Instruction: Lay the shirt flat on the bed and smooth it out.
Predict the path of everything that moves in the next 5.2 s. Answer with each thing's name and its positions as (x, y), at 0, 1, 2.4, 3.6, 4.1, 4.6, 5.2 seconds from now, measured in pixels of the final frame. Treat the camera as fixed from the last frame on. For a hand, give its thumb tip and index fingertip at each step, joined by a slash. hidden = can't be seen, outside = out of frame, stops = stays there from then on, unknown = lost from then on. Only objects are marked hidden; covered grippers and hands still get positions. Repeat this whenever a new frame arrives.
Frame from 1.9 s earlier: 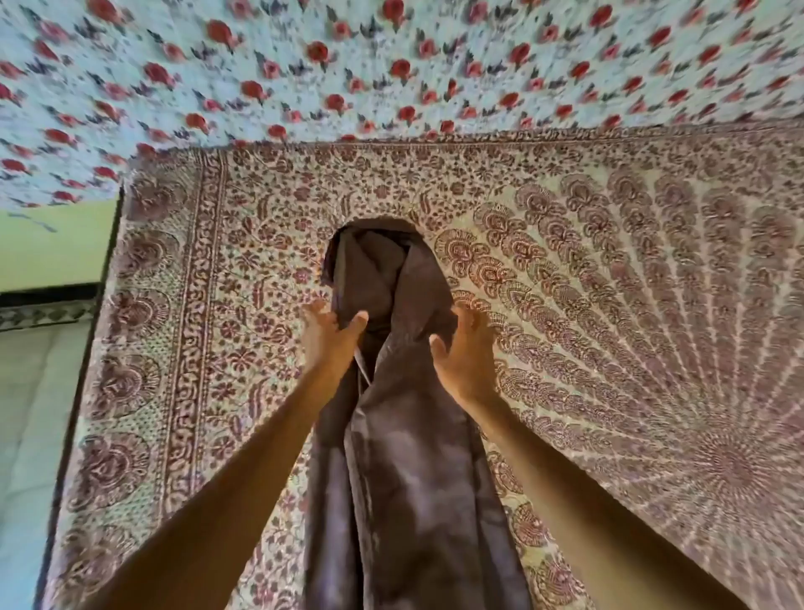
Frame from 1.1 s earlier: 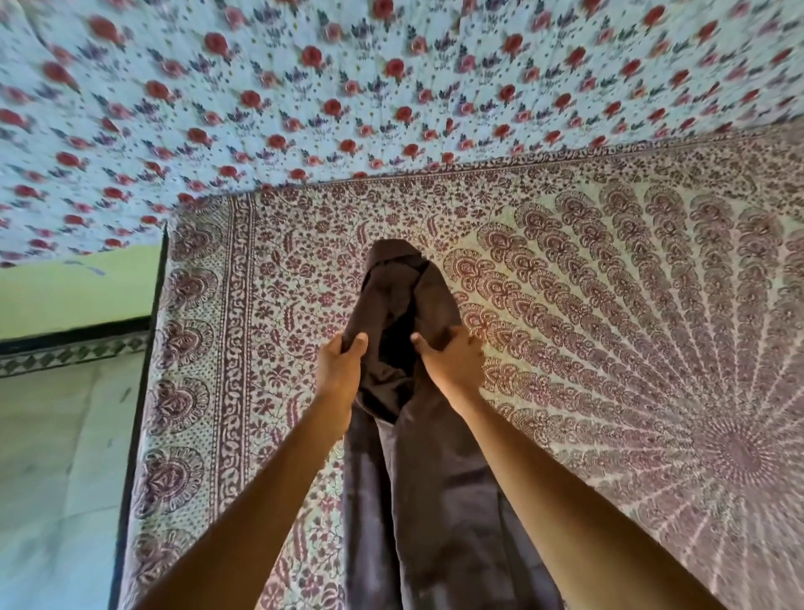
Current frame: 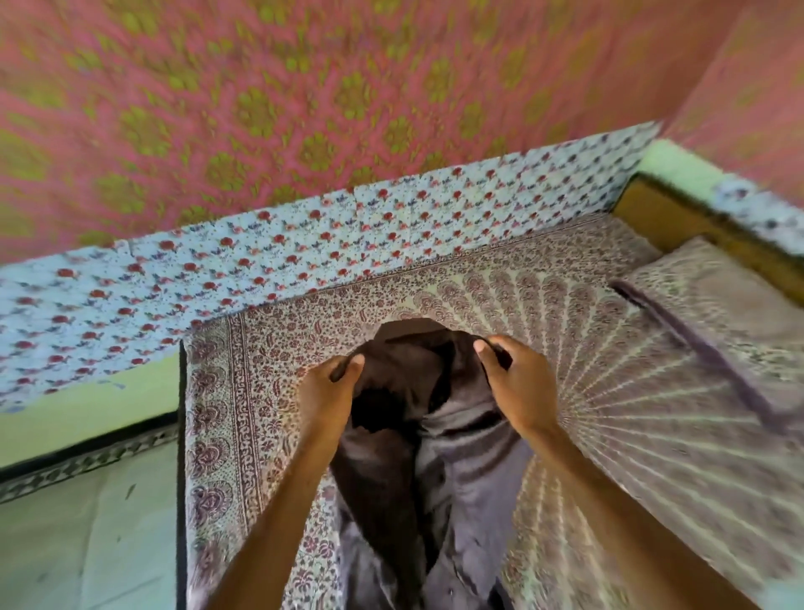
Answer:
dark brown long-sleeved shirt: (425, 478) outside (517, 463) (497, 421) (504, 413) (513, 409) (527, 410)
left hand: (359, 353)/(357, 374) outside (436, 375)/(435, 375) (463, 341)/(452, 324) (541, 384)/(530, 352) (539, 387)/(530, 346) (562, 391)/(560, 363)
right hand: (479, 341)/(480, 341) outside (568, 371)/(566, 374) (502, 340)/(507, 333) (567, 369)/(574, 380) (591, 342)/(595, 355) (620, 382)/(626, 391)

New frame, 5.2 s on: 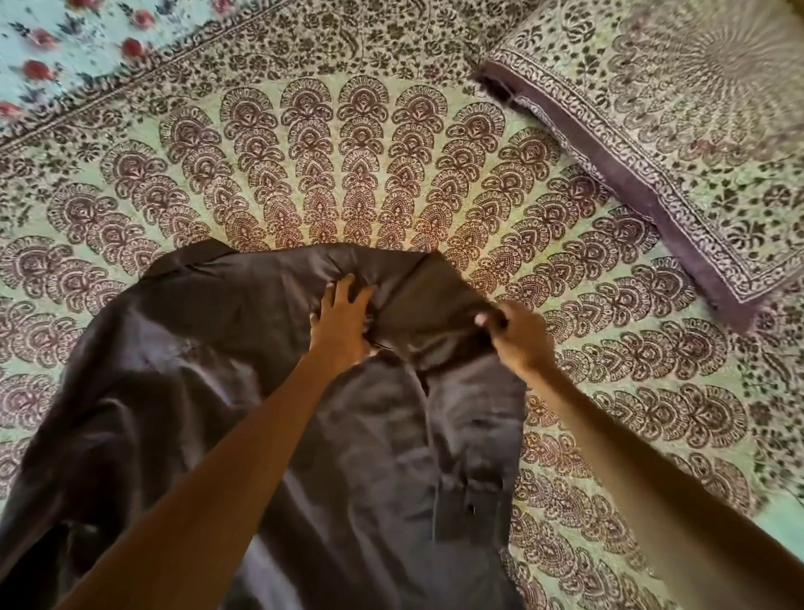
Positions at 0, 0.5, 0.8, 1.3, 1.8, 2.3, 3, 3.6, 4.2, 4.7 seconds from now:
dark brown long-sleeved shirt: (283, 440) (272, 473) (265, 506) (276, 570) outside outside outside outside outside outside
left hand: (375, 350)/(372, 288) (373, 406)/(373, 363) (384, 578)/(384, 525) outside outside outside outside outside outside outside
right hand: (479, 310)/(492, 319) (442, 388)/(441, 376) (444, 527)/(471, 496) outside outside outside outside outside outside outside

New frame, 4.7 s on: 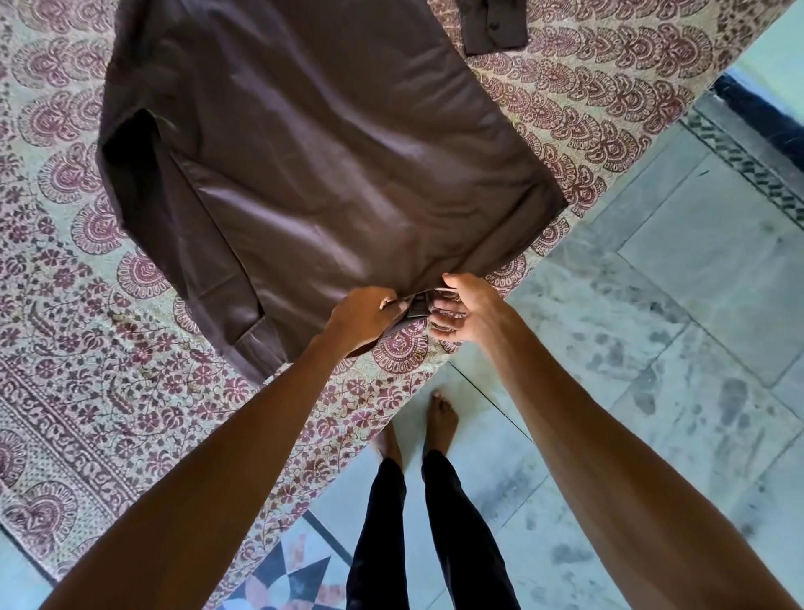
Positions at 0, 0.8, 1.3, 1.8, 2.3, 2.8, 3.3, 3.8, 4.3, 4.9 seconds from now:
left hand: (402, 302)/(389, 318) (396, 258)/(384, 285) (390, 259)/(384, 282) (389, 266)/(383, 290) (389, 265)/(380, 290) (389, 267)/(381, 292) (381, 252)/(377, 282) (411, 317)/(403, 320) (471, 309)/(461, 275) (462, 297)/(462, 296)
right hand: (437, 283)/(434, 291) (437, 293)/(440, 295) (439, 310)/(448, 307) (447, 292)/(459, 300) (465, 285)/(458, 303) (485, 290)/(480, 293) (486, 278)/(477, 274) (476, 296)/(483, 302) (526, 242)/(548, 232) (580, 210)/(568, 194)

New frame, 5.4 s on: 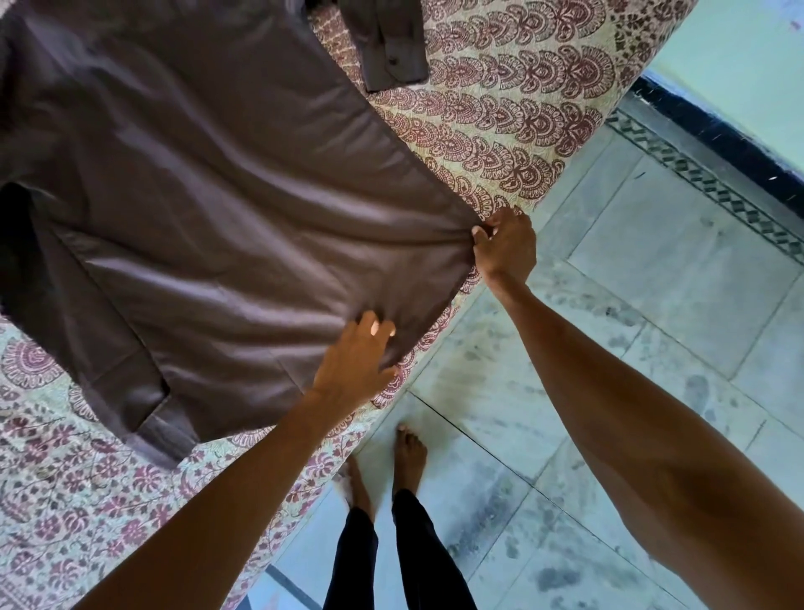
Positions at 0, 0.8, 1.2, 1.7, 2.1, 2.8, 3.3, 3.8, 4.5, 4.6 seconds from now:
dark brown long-sleeved shirt: (220, 201) (230, 202) (250, 201) (250, 201) (234, 187) (260, 181) (256, 170) (270, 174) (263, 178) (264, 178)
left hand: (398, 367)/(389, 332) (355, 369)/(340, 334) (269, 399)/(267, 383) (148, 440)/(96, 445) outside outside outside outside outside outside
right hand: (477, 225)/(487, 225) (459, 255)/(461, 226) (346, 363)/(333, 337) (211, 443)/(206, 425) (155, 423)/(159, 399) (82, 281)/(79, 270) (87, 262)/(90, 258) (61, 139)/(52, 106) (57, 109)/(55, 76) (55, 117)/(45, 69)

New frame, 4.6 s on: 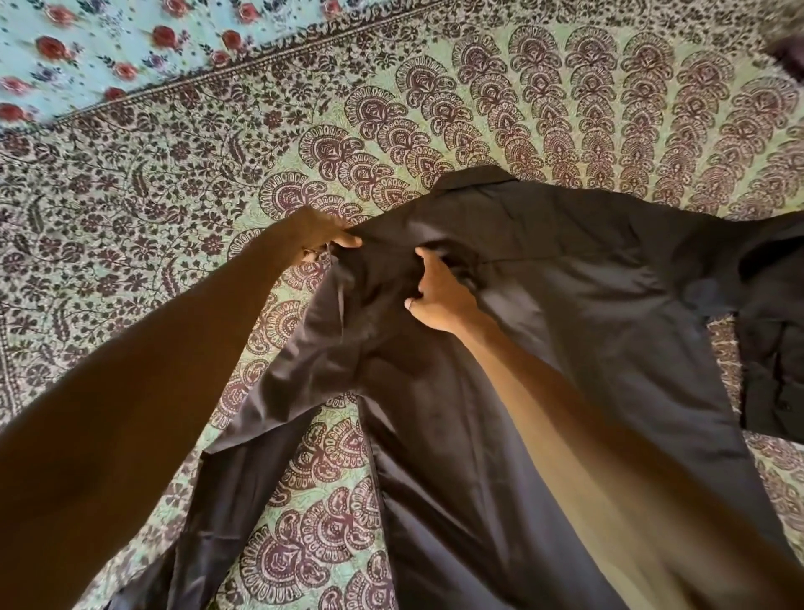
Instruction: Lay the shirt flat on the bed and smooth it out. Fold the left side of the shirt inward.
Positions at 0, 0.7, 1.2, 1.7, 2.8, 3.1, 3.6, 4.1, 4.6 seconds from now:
dark brown long-sleeved shirt: (546, 415) (536, 404) (536, 404) (525, 392) (519, 403) (519, 403) (519, 403) (519, 403) (562, 415)
left hand: (358, 244)/(348, 236) (397, 257)/(375, 228) (425, 262)/(403, 229) (467, 246)/(447, 221) (500, 310)/(480, 278) (501, 310)/(478, 277) (503, 313)/(480, 276) (497, 436)/(481, 392) (398, 481)/(393, 477)
right hand: (407, 301)/(417, 250) (495, 237)/(497, 221) (554, 220)/(565, 188) (600, 204)/(610, 182) (583, 276)/(593, 242) (577, 266)/(591, 232) (589, 257)/(602, 226) (665, 373)/(675, 342) (468, 458)/(462, 424)

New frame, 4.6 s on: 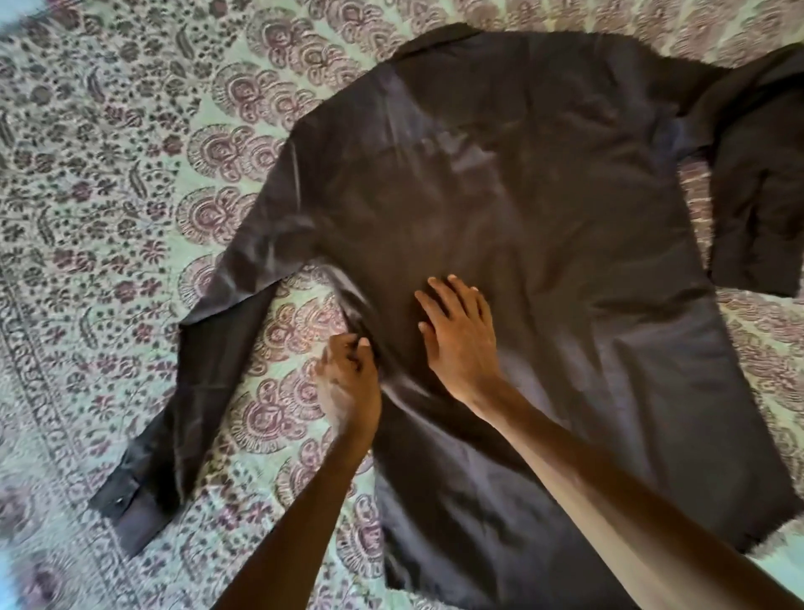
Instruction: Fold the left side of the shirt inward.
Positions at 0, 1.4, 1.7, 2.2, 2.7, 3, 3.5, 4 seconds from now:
dark brown long-sleeved shirt: (534, 296) (526, 309) (529, 308) (527, 311) (535, 315) (559, 309) (562, 293) (558, 293)
left hand: (359, 341)/(357, 342) (367, 488)/(354, 497) (356, 452)/(348, 459) (248, 243)/(236, 231) (329, 153)/(321, 154) (379, 102)/(372, 107) (423, 107)/(412, 107) (439, 296)/(442, 275)
right hand: (428, 322)/(423, 293) (380, 573)/(388, 526) (365, 551)/(382, 535) (316, 320)/(337, 299) (330, 291)/(339, 292) (394, 278)/(395, 281) (485, 255)/(486, 269) (466, 381)/(492, 367)

